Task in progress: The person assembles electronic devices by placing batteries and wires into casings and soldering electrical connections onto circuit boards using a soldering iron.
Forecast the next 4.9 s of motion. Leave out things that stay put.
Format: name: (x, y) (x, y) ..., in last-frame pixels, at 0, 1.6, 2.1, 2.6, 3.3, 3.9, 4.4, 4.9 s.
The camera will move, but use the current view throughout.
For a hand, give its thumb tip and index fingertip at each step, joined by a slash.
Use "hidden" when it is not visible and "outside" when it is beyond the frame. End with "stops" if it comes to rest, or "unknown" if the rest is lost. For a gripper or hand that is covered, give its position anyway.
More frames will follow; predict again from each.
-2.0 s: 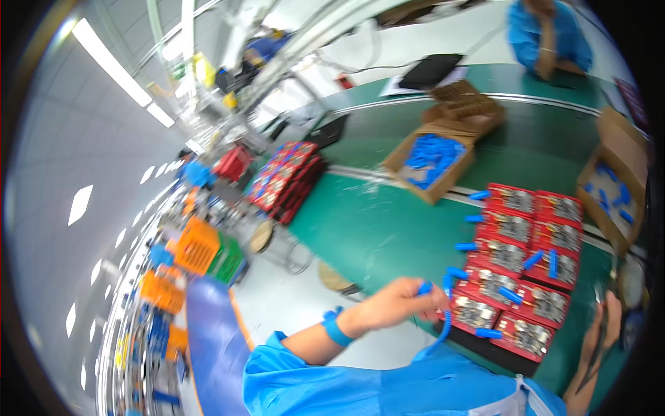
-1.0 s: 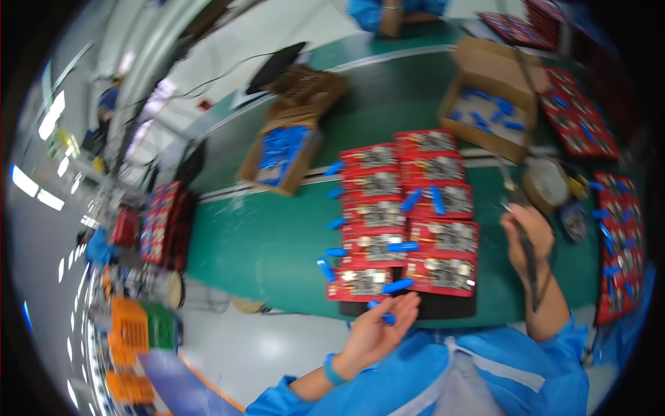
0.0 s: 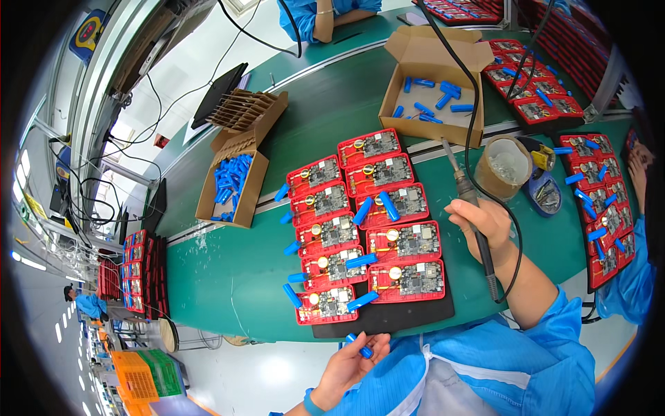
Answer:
soldering iron: (476, 220) (431, 198) (401, 177) (385, 178) (410, 204) (412, 218) (419, 219) (434, 219)
blue cylindrical battery: (361, 347) (364, 254) (342, 248) (310, 218) (351, 218) (365, 228) (359, 235) hidden
blue cylindrical battery: (363, 211) (365, 246) (347, 244) (338, 244) hidden hidden hidden hidden
blue cylindrical battery: (389, 206) (361, 259) (344, 264) (345, 262) hidden hidden hidden hidden
left hand: (360, 334)/(376, 336) (370, 261)/(360, 251) (358, 258)/(339, 244) (307, 217)/(320, 210) (348, 224)/(348, 207) (370, 237)/(365, 223) (380, 229)/(384, 225) (394, 237)/(398, 230)
right hand: (452, 216)/(456, 203) (411, 206)/(411, 189) (383, 183)/(381, 168) (374, 185)/(368, 171) (371, 231)/(386, 191) (388, 215)/(396, 194) (388, 216)/(398, 195) (395, 229)/(409, 208)

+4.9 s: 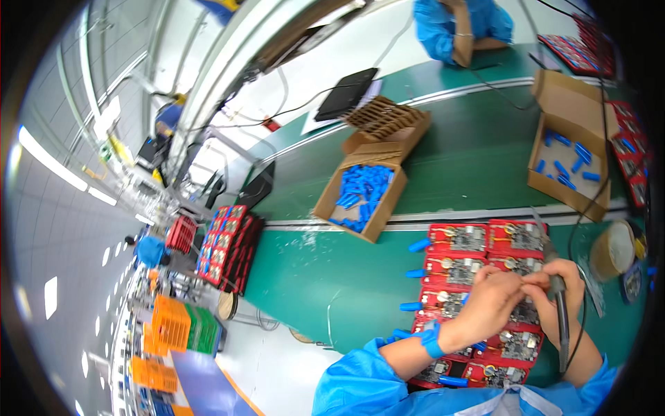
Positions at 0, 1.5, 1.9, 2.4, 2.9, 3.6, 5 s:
soldering iron: (557, 286) (548, 289) (548, 280) (544, 281) (537, 285) (555, 296) (565, 329)
blue cylindrical battery: hidden hidden hidden (484, 285) (483, 287) (494, 299) (476, 319)
left hand: (516, 293)/(522, 287) (506, 285)/(511, 281) (506, 280)/(510, 276) (504, 283)/(504, 280) (503, 284)/(501, 285) (510, 303)/(508, 304) (487, 318)/(485, 317)
right hand: (523, 286)/(542, 271) (526, 274)/(536, 266) (525, 279)/(535, 265) (523, 279)/(534, 262) (524, 295)/(528, 279) (532, 295)/(539, 279) (542, 331)/(553, 313)

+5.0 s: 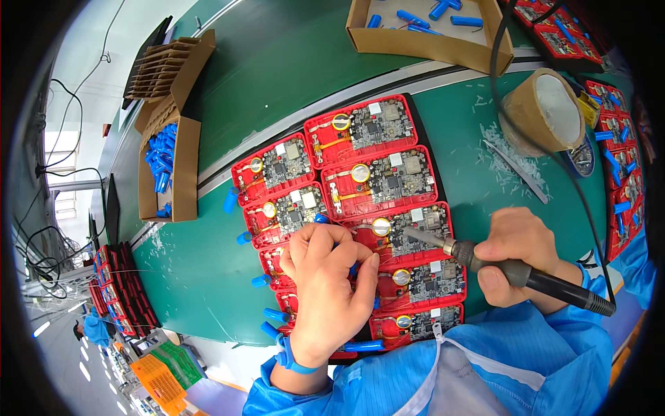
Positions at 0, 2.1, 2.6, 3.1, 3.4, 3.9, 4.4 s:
soldering iron: (509, 270) (485, 274) (482, 274) (484, 275) (493, 272) (491, 272) (499, 266)
left hand: (372, 261)/(367, 262) (373, 257)/(368, 256) (372, 257)/(368, 256) (373, 257)/(368, 256) (372, 257)/(368, 256) (373, 259)/(368, 256) (366, 258)/(373, 249)
right hand: (467, 275)/(479, 249) (440, 281)/(452, 251) (440, 279)/(449, 252) (440, 280)/(451, 252) (449, 283)/(462, 249) (453, 281)/(463, 244) (454, 271)/(469, 239)

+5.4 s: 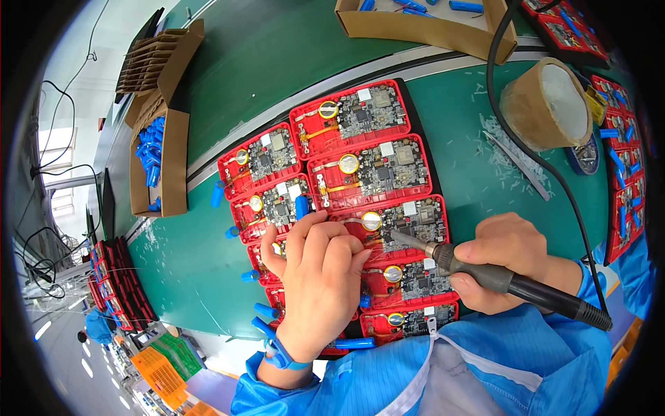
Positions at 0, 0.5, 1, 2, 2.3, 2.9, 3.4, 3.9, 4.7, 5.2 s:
soldering iron: (494, 277) (483, 283) (482, 283) (488, 284) (489, 283) (502, 259) (500, 234) (463, 223) (454, 214) (445, 232)
blue cylindrical battery: (302, 207) (302, 207) (302, 207) (302, 207) (302, 207) (301, 208) (355, 260) (338, 276) (329, 254) (329, 250)
left hand: (358, 252)/(355, 250) (362, 253)/(356, 252) (362, 254)/(357, 252) (362, 253)/(356, 252) (362, 253)/(357, 251) (308, 219)/(292, 199) (360, 268)/(367, 235) (373, 270)/(386, 252) (368, 233)/(366, 232) (364, 232)/(363, 234)
right hand: (443, 278)/(458, 253) (436, 285)/(449, 260) (434, 284)/(445, 261) (440, 287)/(451, 261) (443, 287)/(457, 260) (470, 261)/(483, 240) (437, 268)/(448, 231) (390, 244)/(397, 202) (395, 225)/(395, 187) (397, 231)/(396, 210)

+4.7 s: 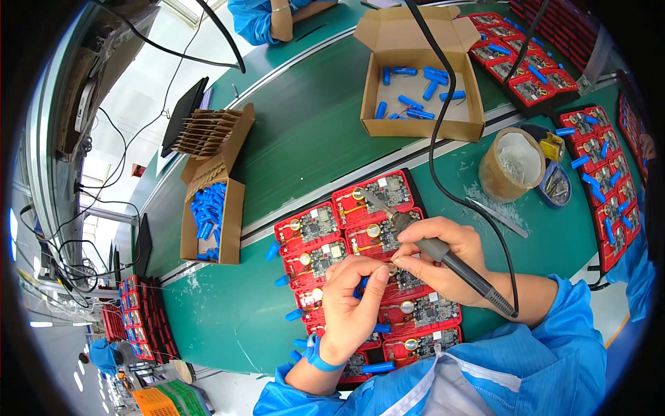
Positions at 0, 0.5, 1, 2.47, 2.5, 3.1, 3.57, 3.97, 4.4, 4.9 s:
soldering iron: (439, 252) (433, 262) (453, 257) (460, 241) (459, 240) (451, 245) (448, 244) (447, 246) (447, 245) (456, 244)
blue cylindrical battery: (361, 287) (361, 284) (367, 293) (352, 255) stops
left hand: (387, 272)/(385, 272) (384, 272)/(383, 273) (393, 282)/(390, 285) (368, 255)/(364, 252) stops
right hand: (403, 263)/(400, 238) (404, 266)/(401, 251) (417, 270)/(418, 244) (429, 243)/(431, 229) (429, 243)/(431, 229) (426, 251)/(424, 235) (425, 250)/(422, 234) (421, 250)/(421, 237) (422, 249)/(422, 237) (428, 249)/(427, 235)

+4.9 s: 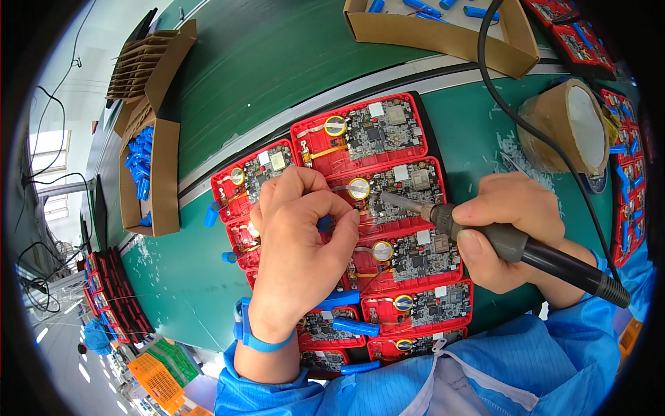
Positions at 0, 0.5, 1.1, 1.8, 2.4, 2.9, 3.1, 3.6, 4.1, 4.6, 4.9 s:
soldering iron: (503, 242) (515, 236) (518, 233) (505, 241) (510, 235) (509, 240) (500, 248) (494, 250) stops
blue cylindrical battery: (324, 223) (329, 225) hidden hidden hidden (293, 196) (294, 196) stops
right hand: (453, 237)/(459, 217) (465, 229)/(477, 209) (470, 221)/(482, 201) (455, 239)/(463, 218) (461, 229)/(474, 207) (460, 237)/(471, 213) (456, 246)/(462, 219) (450, 248)/(456, 222) (447, 247)/(450, 221) (446, 244)/(451, 222) (449, 246)/(456, 222)

